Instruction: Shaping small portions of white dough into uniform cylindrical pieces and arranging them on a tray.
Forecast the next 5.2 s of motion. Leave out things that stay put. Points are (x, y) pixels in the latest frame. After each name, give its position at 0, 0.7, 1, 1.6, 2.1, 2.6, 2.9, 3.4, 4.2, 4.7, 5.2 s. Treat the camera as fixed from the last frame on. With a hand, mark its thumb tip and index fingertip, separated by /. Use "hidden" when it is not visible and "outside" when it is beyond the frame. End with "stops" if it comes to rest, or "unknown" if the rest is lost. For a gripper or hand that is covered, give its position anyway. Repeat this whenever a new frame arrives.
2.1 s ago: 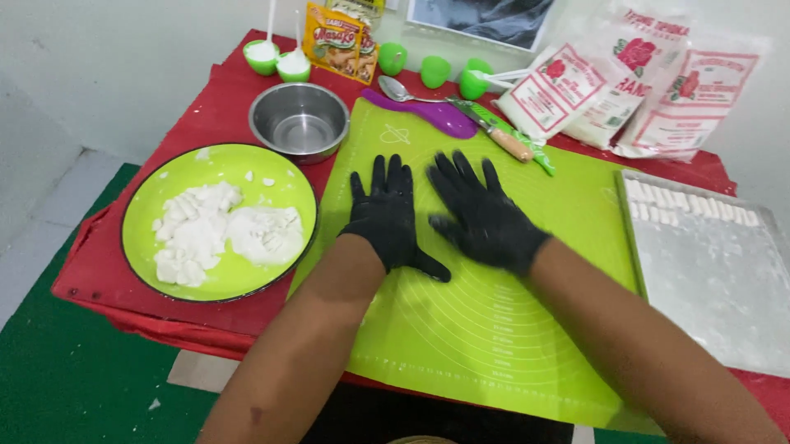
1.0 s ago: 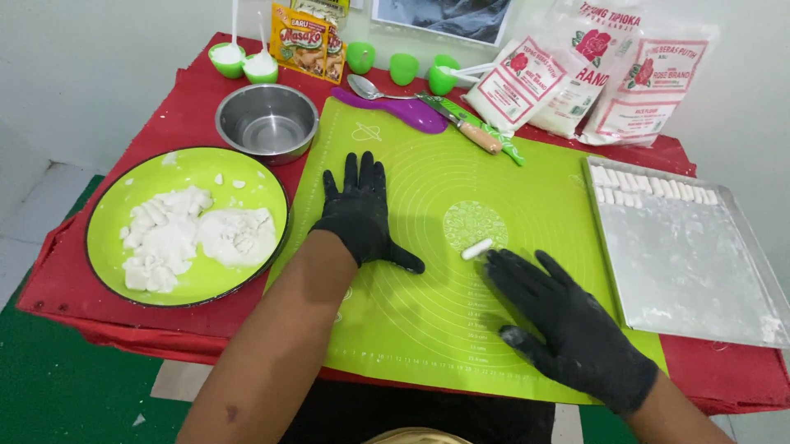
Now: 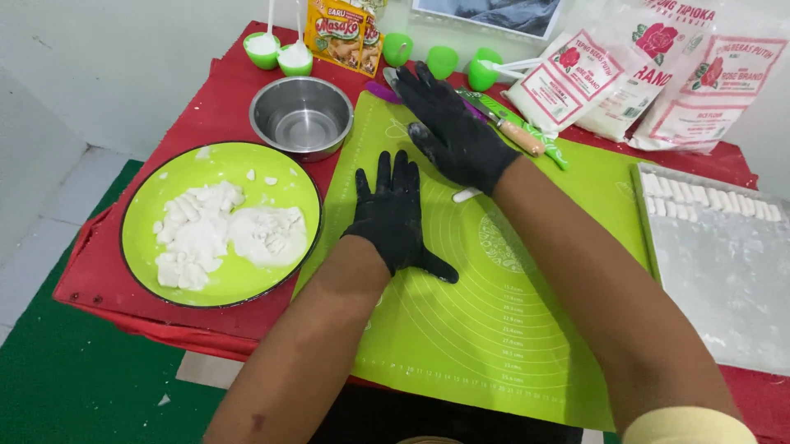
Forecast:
small white dough roll: (467, 195) (522, 266) (510, 272) (457, 194) (483, 223) (516, 260) (516, 260) (516, 260) (516, 260) (516, 260) (478, 227)
left hand: (451, 277)/(415, 166) (451, 280)/(412, 162) (450, 279)/(414, 164) (454, 277)/(416, 165) (447, 277)/(414, 166) (462, 285)/(446, 212) (445, 333)/(430, 252) (452, 328)/(406, 229) stops
right hand: (413, 132)/(395, 87) (541, 357)/(528, 288) (493, 316)/(498, 243) (391, 128)/(380, 80) (481, 299)/(468, 232) (540, 342)/(554, 270) (539, 342)/(551, 272) (462, 266)/(454, 205) (447, 242)/(436, 183) (553, 371)/(551, 302) (459, 265)/(448, 205)

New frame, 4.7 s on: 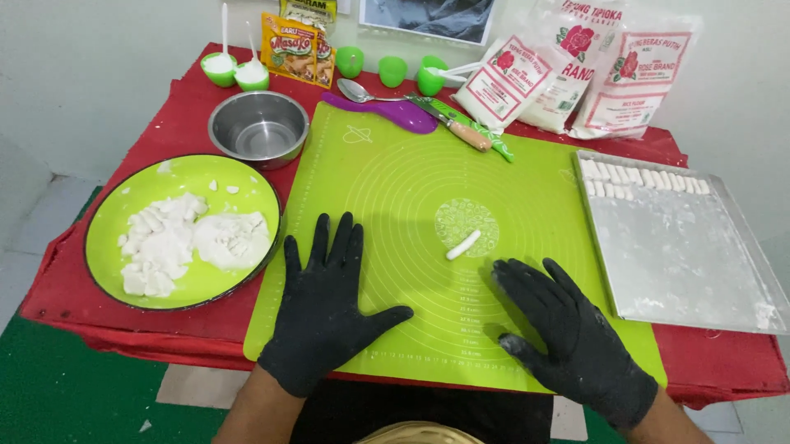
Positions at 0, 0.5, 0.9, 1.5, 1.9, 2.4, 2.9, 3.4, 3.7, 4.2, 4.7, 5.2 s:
small white dough roll: (463, 245) (429, 217) (407, 199) (434, 223) (457, 244) (433, 219) (414, 199) (433, 219) (446, 233) (419, 218) (399, 205) (403, 199)
right hand: (502, 339)/(494, 276) (414, 253)/(402, 199) (335, 145)/(318, 104) (432, 291)/(419, 224) (485, 329)/(472, 259) (391, 247)/(374, 191) (335, 126)/(322, 82) (403, 272)/(392, 203) (456, 325)/(437, 254) (414, 276)/(399, 211) (334, 175)/(315, 129) (395, 194)/(383, 143)

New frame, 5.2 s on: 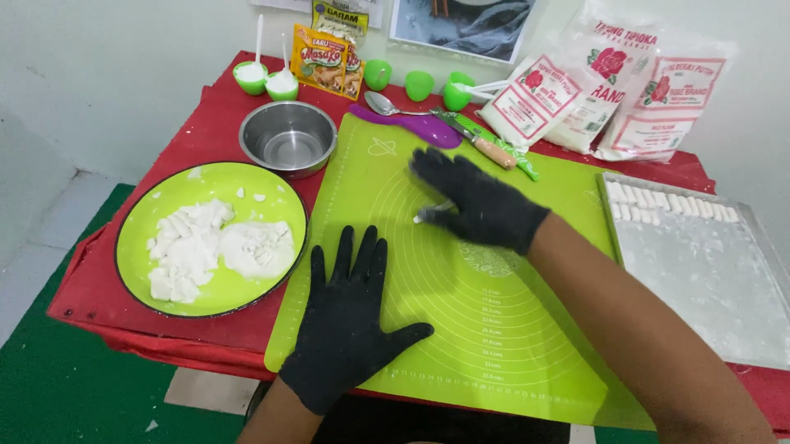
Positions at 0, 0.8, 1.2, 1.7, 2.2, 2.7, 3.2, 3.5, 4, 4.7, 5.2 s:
small white dough roll: (427, 215) (437, 209) (437, 209) (437, 209) (450, 203) (450, 205) (443, 209) stops
metal scraper with wooden handle: (476, 141) (476, 141) (478, 143) (496, 140) (529, 154) (524, 147) (521, 158) (510, 159) (502, 159) (492, 163) (490, 163)
left hand: (429, 326)/(383, 238) (422, 320)/(387, 242) (464, 189)/(447, 153) (420, 198)/(419, 177) (447, 203)/(447, 192) (447, 198)/(456, 191) (440, 197)/(444, 188) (450, 224)/(425, 181) (437, 265)/(422, 180) stops
right hand: (421, 211)/(410, 158) (529, 174)/(529, 163) (484, 162)/(486, 144) (512, 156)/(511, 143) (566, 127)/(555, 130) (537, 118)/(539, 130) (533, 117)/(530, 136) (516, 125)/(514, 143) (508, 127)/(508, 138) (493, 133)/(502, 145) (488, 134)/(499, 148)

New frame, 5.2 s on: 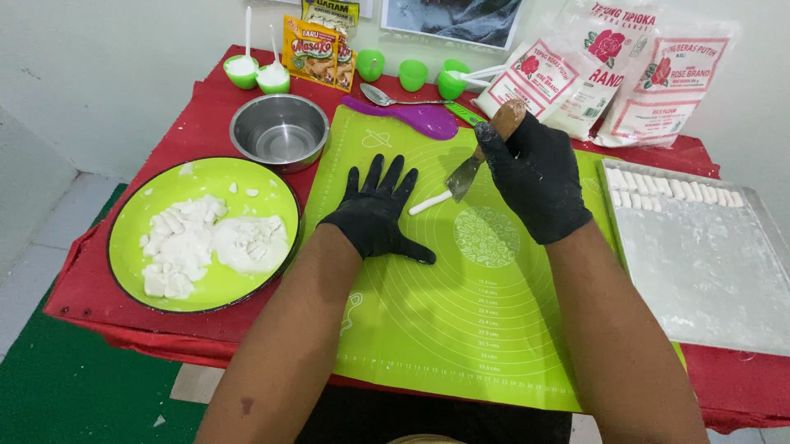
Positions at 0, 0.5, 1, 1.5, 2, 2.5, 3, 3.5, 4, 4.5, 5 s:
metal scraper with wooden handle: (483, 152) (481, 153) (476, 155) (480, 150) (506, 137) (478, 148) (441, 171) (439, 173) (437, 173) (430, 176) (416, 181)
right hand: (481, 122)/(492, 137) (481, 123)/(490, 138) (472, 128)/(482, 143) (475, 123)/(487, 138) (514, 111)/(515, 122) (485, 125)/(488, 136) (436, 149)/(446, 163) (432, 148)/(443, 162) (428, 149)/(440, 161) (419, 159)/(434, 168) (405, 162)/(420, 178)

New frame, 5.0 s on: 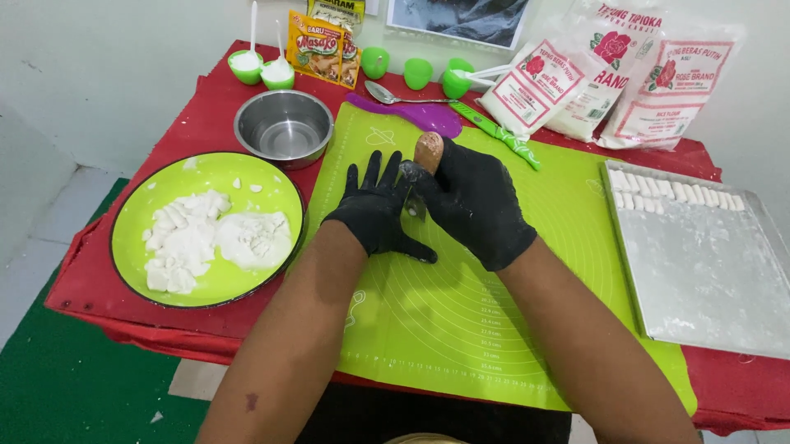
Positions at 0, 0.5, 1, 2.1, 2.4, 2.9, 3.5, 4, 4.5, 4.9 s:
metal scraper with wooden handle: (422, 179) (428, 194) (502, 154) (501, 149) (513, 143) (512, 144) (513, 141) (463, 163) stops
left hand: (431, 257)/(416, 169) (430, 259)/(415, 168) (428, 261)/(413, 169) (452, 233)/(426, 158) (483, 223)/(487, 171) (489, 217)/(487, 177) (434, 206)/(430, 159) (433, 262)/(412, 171) stops
right hand: (412, 160)/(427, 176) (417, 171)/(440, 189) (506, 134)/(507, 142) (504, 123)/(511, 138) (522, 118)/(524, 119) (520, 124)/(523, 123) (524, 113)/(523, 119) (461, 144)/(473, 150) stops

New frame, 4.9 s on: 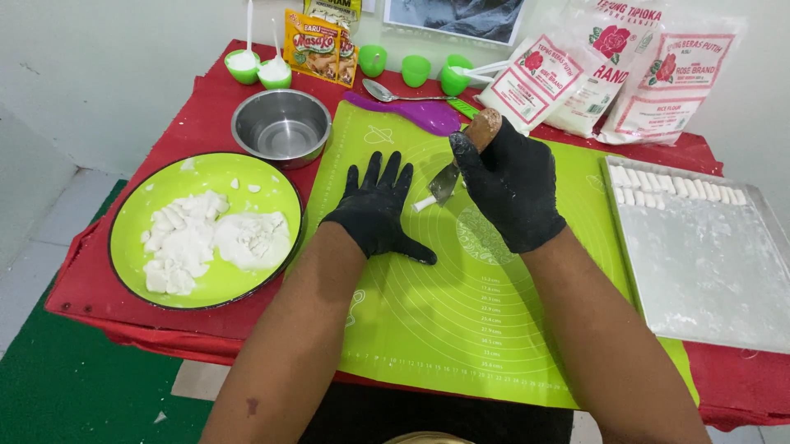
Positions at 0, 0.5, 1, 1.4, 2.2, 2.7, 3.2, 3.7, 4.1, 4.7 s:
metal scraper with wooden handle: (462, 158) (460, 158) (454, 161) (449, 157) (450, 158) (451, 154) (451, 155) (511, 121) (537, 196) (543, 249)
right hand: (457, 134)/(473, 149) (456, 137)/(472, 151) (446, 141)/(463, 151) (435, 138)/(452, 148) (442, 136)/(454, 149) (442, 121)/(454, 137) (443, 126)/(456, 144) (527, 93)/(526, 104) (509, 161)/(516, 168) (479, 188)/(464, 178)

